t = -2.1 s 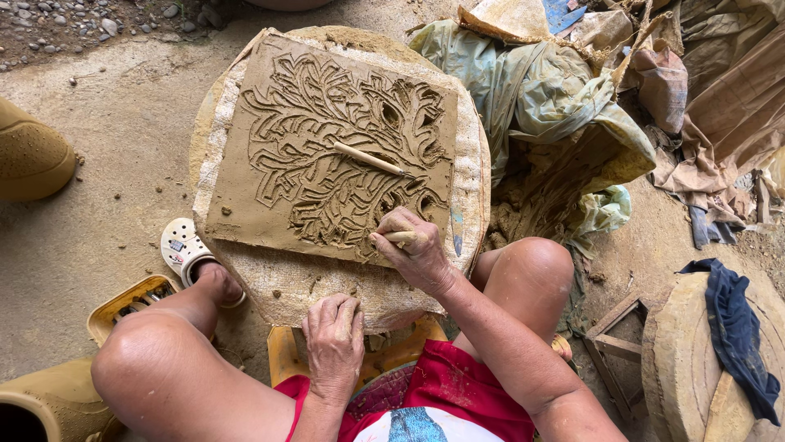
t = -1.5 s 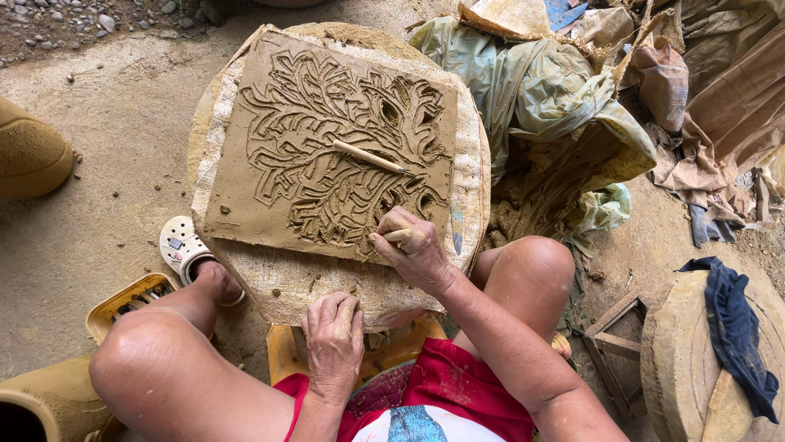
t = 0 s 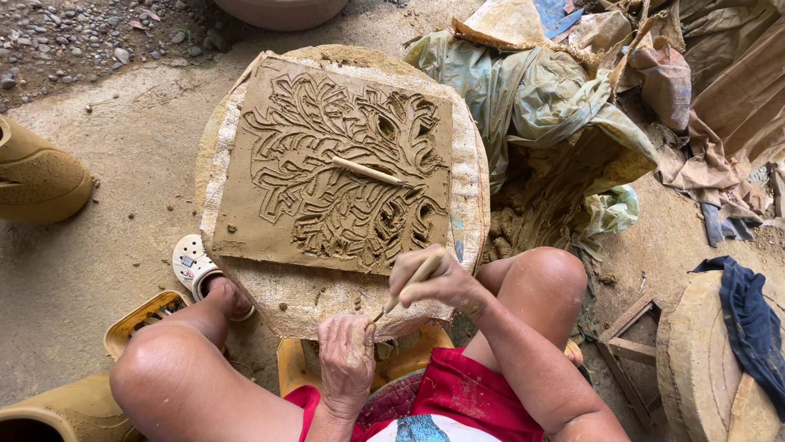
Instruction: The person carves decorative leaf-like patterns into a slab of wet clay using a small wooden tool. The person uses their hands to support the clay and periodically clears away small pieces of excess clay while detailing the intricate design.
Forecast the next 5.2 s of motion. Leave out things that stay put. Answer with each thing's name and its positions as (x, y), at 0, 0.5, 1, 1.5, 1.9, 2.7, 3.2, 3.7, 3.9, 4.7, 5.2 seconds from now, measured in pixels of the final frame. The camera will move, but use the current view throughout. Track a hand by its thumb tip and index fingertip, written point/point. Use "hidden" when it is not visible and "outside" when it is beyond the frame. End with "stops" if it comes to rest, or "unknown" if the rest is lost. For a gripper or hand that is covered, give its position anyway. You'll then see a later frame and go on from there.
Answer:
wooden-handled carving knife: (415, 280) (339, 310) (207, 230) (232, 231) (222, 222) (226, 229) (230, 227) (230, 227) (229, 227) (226, 228) (315, 267)
pale wooden modelling tool: (369, 172) (369, 172) (355, 158) (412, 224) (403, 247) (409, 238) (401, 242) (395, 242) (394, 243) (399, 249) (385, 233)
left hand: (370, 324)/(366, 320) (352, 317)/(301, 268) (230, 237)/(212, 216) (225, 238)/(215, 219) (238, 226)/(217, 231) (241, 237)/(206, 218) (244, 243)/(207, 212) (245, 246)/(204, 212) (245, 246)/(202, 214) (239, 246)/(200, 216) (338, 254)/(334, 239)
right hand: (404, 300)/(399, 296) (334, 335)/(331, 311) (375, 159)/(380, 164) (404, 226)/(405, 223) (384, 244)/(388, 250) (397, 239)/(394, 240) (386, 242)/(390, 242) (378, 242)/(379, 243) (378, 245)/(375, 245) (390, 239)/(395, 251) (384, 231)/(377, 228)

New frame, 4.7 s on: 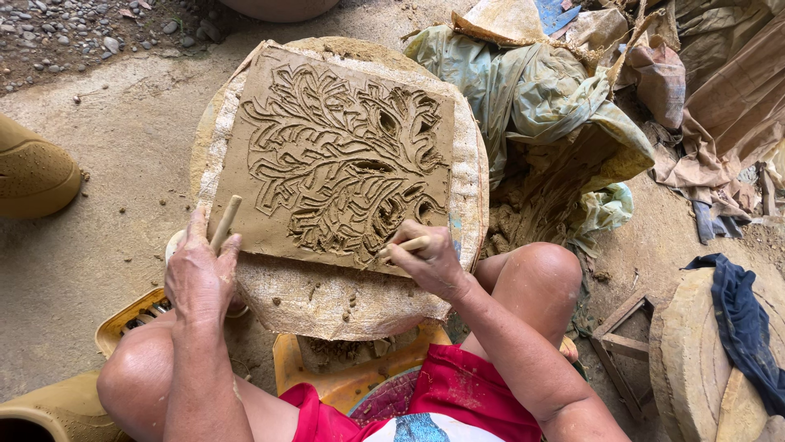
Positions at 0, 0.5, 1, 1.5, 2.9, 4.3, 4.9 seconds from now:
wooden-handled carving knife: (224, 225) (317, 266) (266, 254) (214, 221) (224, 224) (336, 274) (180, 228)
pale wooden modelling tool: (402, 248) (388, 231) (422, 218) (397, 244) (393, 251) (382, 241) (420, 231)
left hand: (238, 243)/(198, 212) (341, 252)/(336, 237) (276, 225)/(265, 224) (225, 234)/(184, 213) (237, 235)/(189, 206) (331, 251)/(329, 237) (172, 229)/(175, 216)
right hand: (392, 237)/(397, 249) (387, 229)/(380, 226) (413, 217)/(409, 219) (379, 241)/(386, 244) (375, 249)/(387, 250) (376, 252)/(368, 235) (403, 227)/(404, 236)

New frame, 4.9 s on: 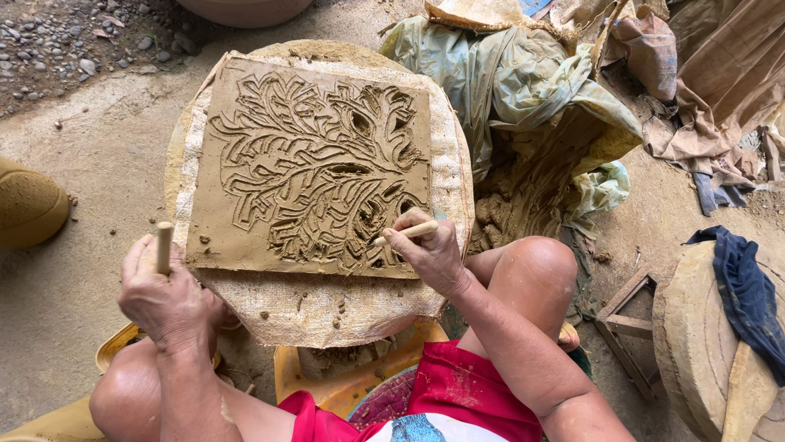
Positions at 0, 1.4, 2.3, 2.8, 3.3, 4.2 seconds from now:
wooden-handled carving knife: (164, 249) (206, 243) (206, 244) (206, 244) (206, 246) (205, 267)
pale wooden modelling tool: (406, 233) (390, 242) (393, 238) (397, 238) (394, 242) (421, 223)
left hand: (156, 252)/(158, 238) (219, 248)/(183, 224) (219, 249)/(182, 225) (218, 251)/(183, 227) (218, 251)/(181, 226) (202, 237)/(193, 227)
right hand: (388, 231)/(391, 239) (372, 240)/(381, 244) (374, 237)/(388, 246) (375, 237)/(388, 246) (375, 241)/(387, 247) (397, 223)/(398, 227)

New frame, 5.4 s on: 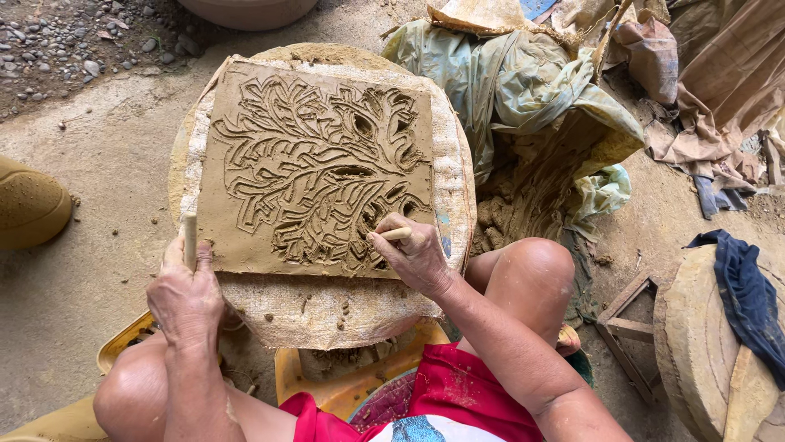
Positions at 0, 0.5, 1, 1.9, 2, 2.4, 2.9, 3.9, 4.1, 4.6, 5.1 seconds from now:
wooden-handled carving knife: (190, 243) (193, 241) (194, 241) (315, 297) (323, 297) (226, 258) (191, 243) (209, 242) (207, 251) (322, 281) (188, 234)
pale wooden modelling tool: (390, 235) (384, 235) (390, 235) (371, 248) (372, 249) (407, 232) (380, 254) (384, 263) (411, 230) (377, 249) (389, 250)
left hand: (204, 244)/(194, 243) (207, 244)/(191, 238) (211, 246)/(189, 235) (320, 266)/(305, 245) (320, 261)/(311, 245) (200, 239)/(205, 233) (209, 246)/(196, 248) (228, 247)/(208, 252) (219, 235)/(210, 234) (329, 261)/(321, 248) (197, 233)/(167, 225)
right hand: (374, 234)/(380, 240) (369, 236)/(379, 236) (374, 234)/(387, 241) (357, 258)/(350, 244) (358, 258)/(350, 242) (386, 232)/(383, 234) (358, 252)/(366, 254) (369, 257)/(375, 261) (386, 235)/(387, 241) (360, 262)/(355, 248) (368, 248)/(372, 256)

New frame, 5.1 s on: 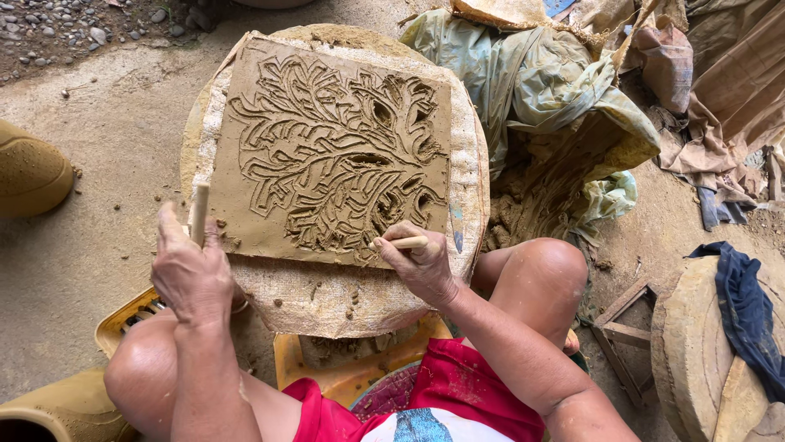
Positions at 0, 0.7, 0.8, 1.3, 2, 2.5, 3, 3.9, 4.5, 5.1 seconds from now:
wooden-handled carving knife: (199, 216) (212, 220) (214, 220) (213, 221) (335, 273) (218, 221) (233, 222) (233, 222) (214, 216) (332, 271)
pale wooden modelling tool: (400, 244) (390, 247) (388, 246) (386, 248) (392, 244) (398, 240) (389, 246) (386, 258) (435, 218) (403, 238)
left hand: (208, 216)/(178, 206) (225, 231)/(187, 213) (225, 232)/(189, 215) (227, 235)/(191, 211) (343, 252)/(336, 242) (226, 224)/(208, 224) (240, 234)/(216, 225) (241, 233)/(218, 224) (219, 221)/(212, 214) (326, 245)/(320, 241)
right hand: (380, 240)/(383, 249) (370, 242)/(378, 244) (369, 244)/(377, 245) (371, 250)/(383, 252) (377, 254)/(373, 240) (379, 238)/(392, 246) (371, 242)/(386, 247) (372, 257)/(380, 255) (409, 217)/(409, 227) (391, 241)/(384, 234)

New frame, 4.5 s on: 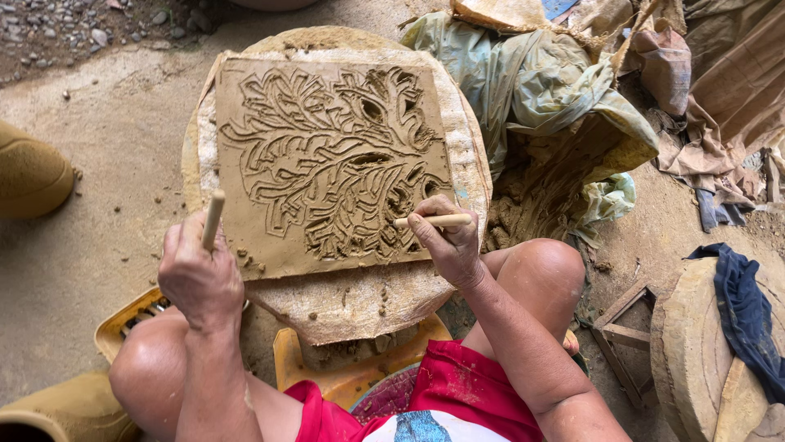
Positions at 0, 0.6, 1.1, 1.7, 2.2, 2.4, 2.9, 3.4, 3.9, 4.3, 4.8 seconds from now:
wooden-handled carving knife: (212, 221) (331, 275) (185, 243) (288, 275) (344, 327) (351, 342) (317, 338) (242, 299) (220, 283) (111, 243) (200, 241)
pale wooden modelling tool: (433, 221) (402, 242) (399, 249) (422, 234) (459, 227) (501, 204) (464, 211) (458, 213) (431, 214) (420, 226) (421, 213)
left hand: (216, 226)/(209, 219) (324, 249)/(319, 245) (203, 232)/(201, 227) (304, 251)/(293, 242) (325, 328)/(311, 307) (328, 344)/(305, 318) (290, 351)/(282, 314) (230, 333)/(214, 305) (227, 309)/(232, 294) (163, 237)/(174, 236) (212, 248)/(178, 241)
right hand: (407, 221)/(407, 230) (389, 244)/(382, 238) (381, 248)/(388, 254) (398, 232)/(398, 243) (452, 230)/(441, 229) (496, 198)/(487, 193) (450, 210)/(449, 201) (442, 211)/(439, 208) (408, 222)/(401, 216) (401, 232)/(397, 230) (400, 219)/(394, 216)

